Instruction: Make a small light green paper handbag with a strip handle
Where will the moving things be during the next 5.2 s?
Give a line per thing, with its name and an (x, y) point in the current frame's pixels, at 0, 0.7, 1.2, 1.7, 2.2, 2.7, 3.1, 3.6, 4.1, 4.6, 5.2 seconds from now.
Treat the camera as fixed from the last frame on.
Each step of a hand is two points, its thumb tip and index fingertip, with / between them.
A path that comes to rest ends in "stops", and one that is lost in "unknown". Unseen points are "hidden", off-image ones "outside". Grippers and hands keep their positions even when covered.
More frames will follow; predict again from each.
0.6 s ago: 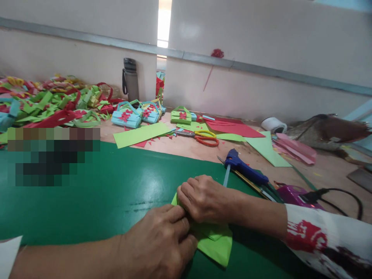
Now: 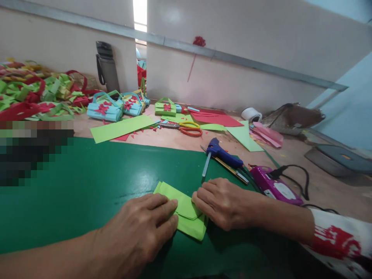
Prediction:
light green folded paper handbag body: (181, 211) (183, 208) (182, 208) (183, 208) (186, 168) (186, 172) (184, 168) (181, 174) (175, 165) (174, 167) (189, 170)
left hand: (177, 234)/(182, 221) (177, 232)/(182, 220) (178, 224)/(174, 228) (163, 186)/(169, 156) (188, 159)/(183, 157) (180, 164)/(181, 163) (177, 156)/(176, 154) (175, 159)/(170, 157) (168, 148)/(166, 150) (168, 147)/(168, 149) (181, 193)/(199, 161)
right hand: (199, 205)/(201, 206) (217, 210)/(209, 208) (201, 208)/(203, 212) (205, 190)/(204, 199) (214, 149)/(208, 153) (208, 153)/(212, 172) (206, 163)/(201, 171) (208, 160)/(216, 180) (211, 161)/(199, 170) (200, 176)/(191, 163) (201, 167)/(197, 150)

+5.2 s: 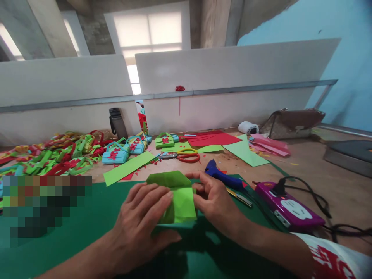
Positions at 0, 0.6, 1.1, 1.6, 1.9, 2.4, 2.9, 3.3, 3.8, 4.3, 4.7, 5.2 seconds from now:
light green folded paper handbag body: (173, 199) (166, 190) (169, 190) (168, 177) (171, 175) (171, 174) (167, 182) (169, 179) (170, 183) (172, 184) (176, 167) (179, 165)
left hand: (171, 225)/(173, 191) (168, 203)/(168, 183) (169, 202)/(173, 187) (140, 185)/(139, 187) (145, 187)/(144, 185) (146, 190)/(144, 186) (151, 187)/(147, 202) (155, 193)/(149, 212) (157, 201)/(152, 216) (158, 193)/(149, 207) (166, 173)/(157, 184) (169, 168)/(164, 177)
right hand: (184, 195)/(181, 179) (187, 196)/(188, 199) (179, 203)/(183, 209) (184, 192)/(190, 201) (184, 193)/(190, 204) (186, 194)/(191, 206) (187, 197)/(193, 210) (189, 191)/(193, 205) (188, 190)/(194, 202) (189, 183)/(198, 199) (196, 169)/(200, 175) (195, 165)/(194, 157)

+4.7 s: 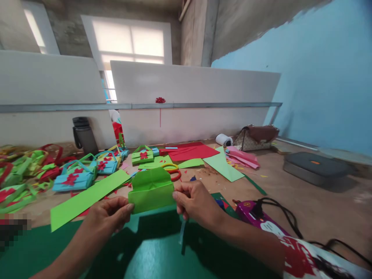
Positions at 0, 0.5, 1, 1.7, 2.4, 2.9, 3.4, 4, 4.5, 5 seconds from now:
long light green paper strip: (91, 198) (91, 198) (91, 192) (101, 189) (110, 206) (110, 209) (130, 269) (144, 270) outside (153, 277)
left hand: (137, 206)/(125, 222) (143, 195)/(136, 207) (118, 192)/(118, 185) (104, 195)/(102, 188) (110, 202)/(107, 212) (108, 209)/(111, 210) outside outside/(127, 274) outside outside/(119, 273)
right hand: (174, 195)/(179, 204) (173, 190)/(172, 178) (171, 202)/(171, 187) (174, 203)/(169, 186) (198, 196)/(198, 187) unknown

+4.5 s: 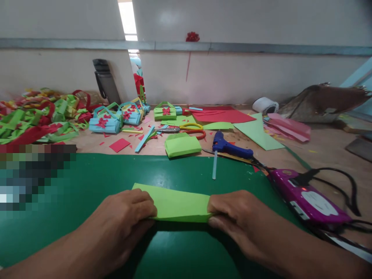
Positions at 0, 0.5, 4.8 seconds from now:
long light green paper strip: (180, 206) (183, 209) (175, 213)
left hand: (154, 214)/(152, 230) (151, 201)/(152, 196) (175, 226)/(194, 216)
right hand: (212, 218)/(226, 231) (214, 203)/(207, 198) (229, 206)/(233, 217)

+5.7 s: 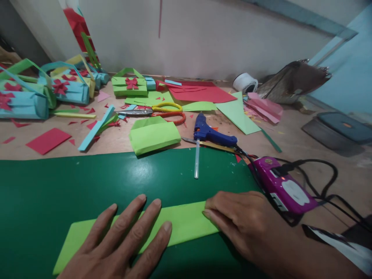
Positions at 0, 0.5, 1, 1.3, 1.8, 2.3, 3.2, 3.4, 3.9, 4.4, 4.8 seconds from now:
long light green paper strip: (142, 231) (143, 232) (146, 231) (147, 239) (156, 234) (134, 234) (157, 237) (153, 237) (102, 188) (153, 206) (153, 207)
right hand: (209, 209)/(210, 221) (204, 245)/(183, 229) (248, 249)/(219, 226) (249, 246)/(217, 224) (241, 271)/(206, 241) (216, 252)/(201, 242) outside/(161, 248) (197, 262)/(174, 239) (242, 184)/(217, 186) (191, 216)/(178, 207) (208, 212)/(183, 208)

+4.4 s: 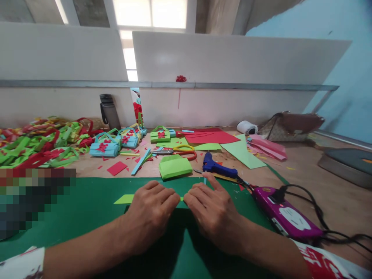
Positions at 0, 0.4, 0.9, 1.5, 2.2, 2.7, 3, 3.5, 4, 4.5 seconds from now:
long light green paper strip: (173, 199) (173, 197) (160, 191) (177, 207) (160, 216) (173, 216) (167, 217) (167, 217) (167, 215) (159, 211)
yellow and silver utility knife: (221, 177) (221, 177) (221, 177) (221, 177) (221, 177) (221, 177) (214, 177) (214, 178) (204, 185) (206, 184)
left hand: (172, 199)/(178, 205) (166, 199)/(170, 202) (122, 193)/(130, 196) (176, 210)/(179, 207) (123, 205)/(133, 199) (168, 212)/(175, 208) (173, 218)/(175, 224) (173, 219)/(176, 223) (171, 222)/(174, 217) (155, 218)/(152, 222)
right hand: (191, 200)/(187, 205) (199, 198)/(189, 201) (207, 193)/(196, 197) (196, 218)/(188, 215) (191, 236)/(193, 240) (216, 181)/(214, 182) (216, 184)/(216, 174) (215, 181)/(214, 172) (215, 189)/(212, 190) (220, 198)/(213, 200)

